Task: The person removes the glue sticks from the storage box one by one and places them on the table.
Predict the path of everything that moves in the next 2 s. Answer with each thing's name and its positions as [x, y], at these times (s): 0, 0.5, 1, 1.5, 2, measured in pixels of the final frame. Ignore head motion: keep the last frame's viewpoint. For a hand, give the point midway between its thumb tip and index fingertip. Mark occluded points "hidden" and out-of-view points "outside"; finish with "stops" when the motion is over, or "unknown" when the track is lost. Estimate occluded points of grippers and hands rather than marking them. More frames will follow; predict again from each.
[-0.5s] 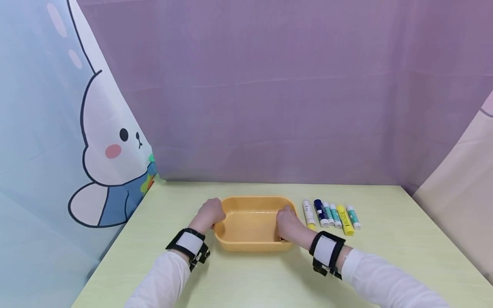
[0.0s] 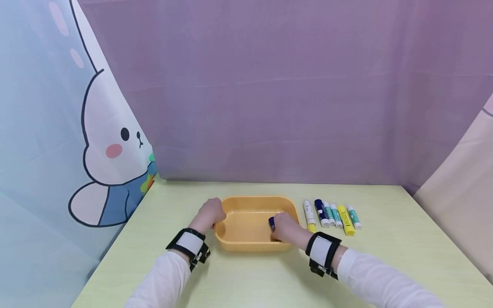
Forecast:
dark blue glue stick with white base: [273, 226] [274, 226] [280, 224] [294, 206] [319, 201]
right hand: [273, 235] [274, 234] [276, 223] [289, 207] [313, 199]

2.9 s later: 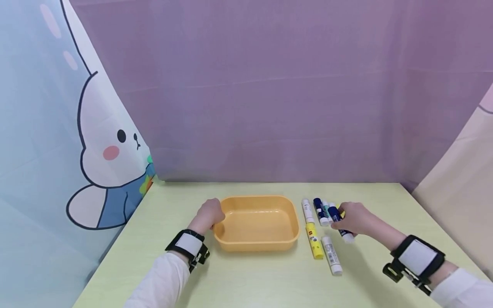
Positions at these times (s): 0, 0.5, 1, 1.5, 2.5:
dark blue glue stick with white base: [340, 224] [342, 236] [341, 241] stops
right hand: [335, 222] [338, 235] [337, 241] stops

